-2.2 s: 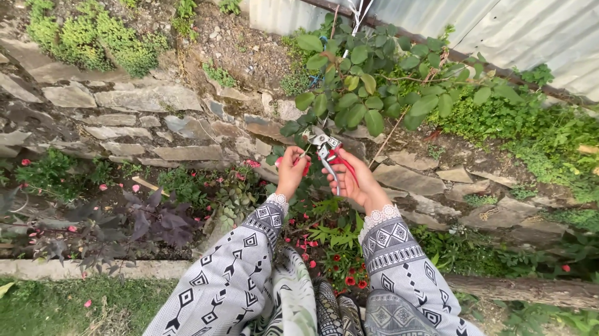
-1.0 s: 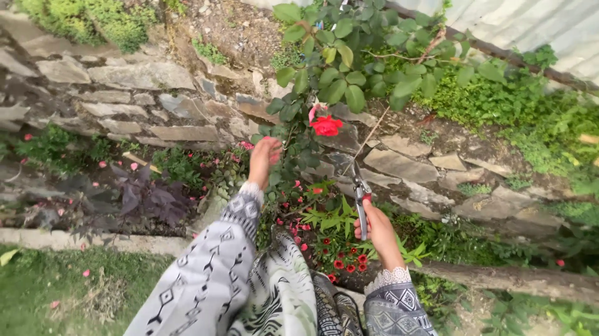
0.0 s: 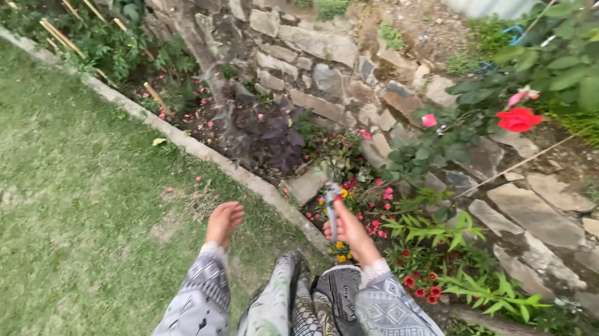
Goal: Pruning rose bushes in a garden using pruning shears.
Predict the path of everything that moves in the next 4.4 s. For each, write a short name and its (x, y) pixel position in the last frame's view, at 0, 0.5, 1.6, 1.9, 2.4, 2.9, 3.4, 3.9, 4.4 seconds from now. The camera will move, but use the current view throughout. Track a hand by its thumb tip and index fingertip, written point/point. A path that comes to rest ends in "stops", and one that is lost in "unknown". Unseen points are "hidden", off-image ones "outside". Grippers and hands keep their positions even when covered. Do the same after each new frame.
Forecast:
red and grey pruning shears: (332, 200) (251, 208) (149, 105) (126, 75) (67, 35) outside (52, 1) outside outside
left hand: (231, 208)/(236, 203) (139, 260)/(147, 253) (34, 143)/(40, 141) outside outside outside outside/(4, 22) (22, 28)/(30, 30) (54, 0)/(61, 3)
right hand: (341, 204)/(329, 215) (254, 210)/(254, 221) (142, 100)/(151, 115) (119, 74)/(123, 88) (57, 32)/(70, 48) outside/(7, 3) (39, 4)/(48, 13) outside/(72, 1) outside

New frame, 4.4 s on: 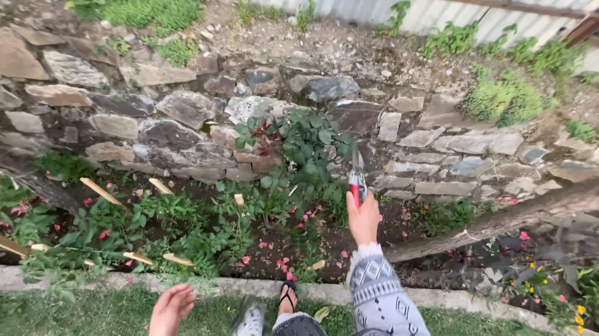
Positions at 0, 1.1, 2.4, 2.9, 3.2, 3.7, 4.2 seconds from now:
red and grey pruning shears: (357, 182) (351, 171) (346, 178) (345, 187) (346, 186) (397, 173) (399, 207)
left hand: (180, 292)/(184, 286) (219, 218)/(224, 215) (228, 213)/(233, 209) (275, 211)/(279, 207) (328, 196)/(340, 204) (358, 186)/(362, 185) (307, 133)/(312, 125)
right hand: (350, 194)/(367, 192) (346, 176)/(358, 186) (343, 184)/(341, 200) (345, 195)/(355, 205) (345, 193)/(351, 202) (406, 178)/(374, 175) (408, 211)/(380, 206)

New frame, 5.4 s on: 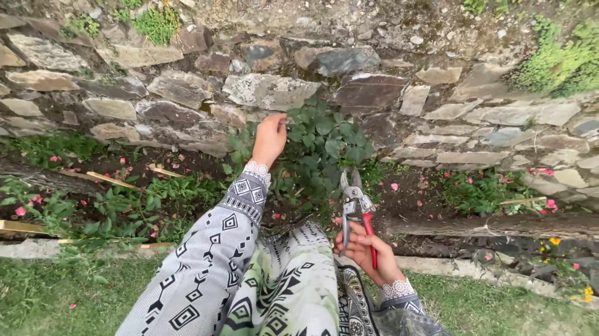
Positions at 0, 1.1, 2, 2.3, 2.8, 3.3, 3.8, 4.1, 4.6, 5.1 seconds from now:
red and grey pruning shears: (356, 207) (334, 205) (301, 209) (298, 206) (293, 202) (296, 198) (295, 199) (289, 202) (293, 200) (297, 188)
left hand: (282, 127)/(286, 117) (280, 179)/(277, 176) (277, 177)/(281, 178) (277, 172)/(280, 173) (275, 167)/(277, 168) (275, 167)/(278, 166) (280, 172)/(276, 169) (276, 168)/(273, 166) (279, 163)/(274, 160) (286, 156)/(281, 151)
right hand: (361, 237)/(336, 220) (338, 225)/(336, 218) (316, 213)/(285, 230) (311, 213)/(281, 224) (297, 213)/(279, 221) (299, 206)/(291, 225) (295, 211)/(295, 227) (300, 206)/(272, 222) (307, 202)/(272, 219) (313, 182)/(279, 204)

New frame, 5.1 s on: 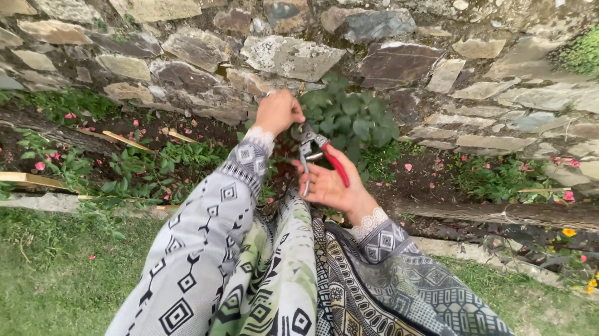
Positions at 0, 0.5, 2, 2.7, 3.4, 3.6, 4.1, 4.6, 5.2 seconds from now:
red and grey pruning shears: (314, 150) (317, 154) (322, 151) (323, 147) (313, 133) (308, 127) (303, 127) (327, 189) (348, 234)
left hand: (303, 122)/(298, 117) (309, 122)/(306, 118) (304, 124)/(301, 125) (302, 130)/(303, 128) (297, 110)/(297, 111) (294, 107)/(295, 109) (292, 107)/(291, 108) (266, 154)/(267, 153) (297, 201)/(304, 195)
right hand: (330, 146)/(295, 165) (331, 158)/(299, 168) (320, 167)/(311, 174) (320, 154)/(320, 171) (307, 146)/(310, 154) (301, 138)/(305, 148) (296, 137)/(300, 152) (323, 196)/(316, 206) (346, 234)/(331, 239)

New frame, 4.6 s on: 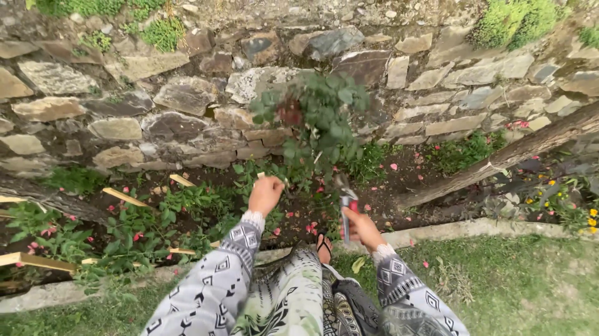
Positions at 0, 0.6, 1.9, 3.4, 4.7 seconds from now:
red and grey pruning shears: (347, 201) (377, 238) (375, 245) (356, 239) (332, 238)
left hand: (283, 184)/(283, 183) (322, 220)/(327, 212) (309, 144)/(305, 140) (287, 191)/(286, 195) (213, 239)/(221, 236)
right hand: (346, 208)/(341, 220) (375, 237)/(361, 247) (373, 249)/(371, 263) (353, 245)/(355, 258) (330, 244)/(327, 253)

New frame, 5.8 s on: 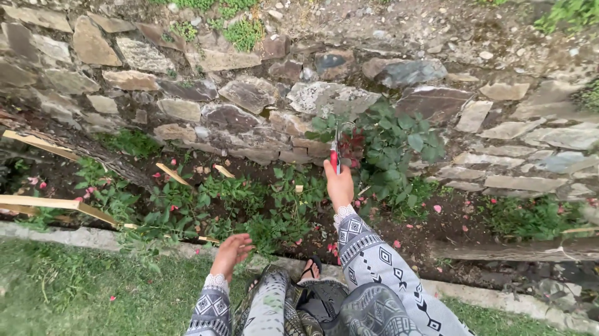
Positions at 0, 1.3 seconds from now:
red and grey pruning shears: (336, 155) (359, 237)
left hand: (239, 238)/(248, 235) (226, 232)/(236, 231)
right hand: (326, 162)/(336, 166) (351, 240)/(351, 243)

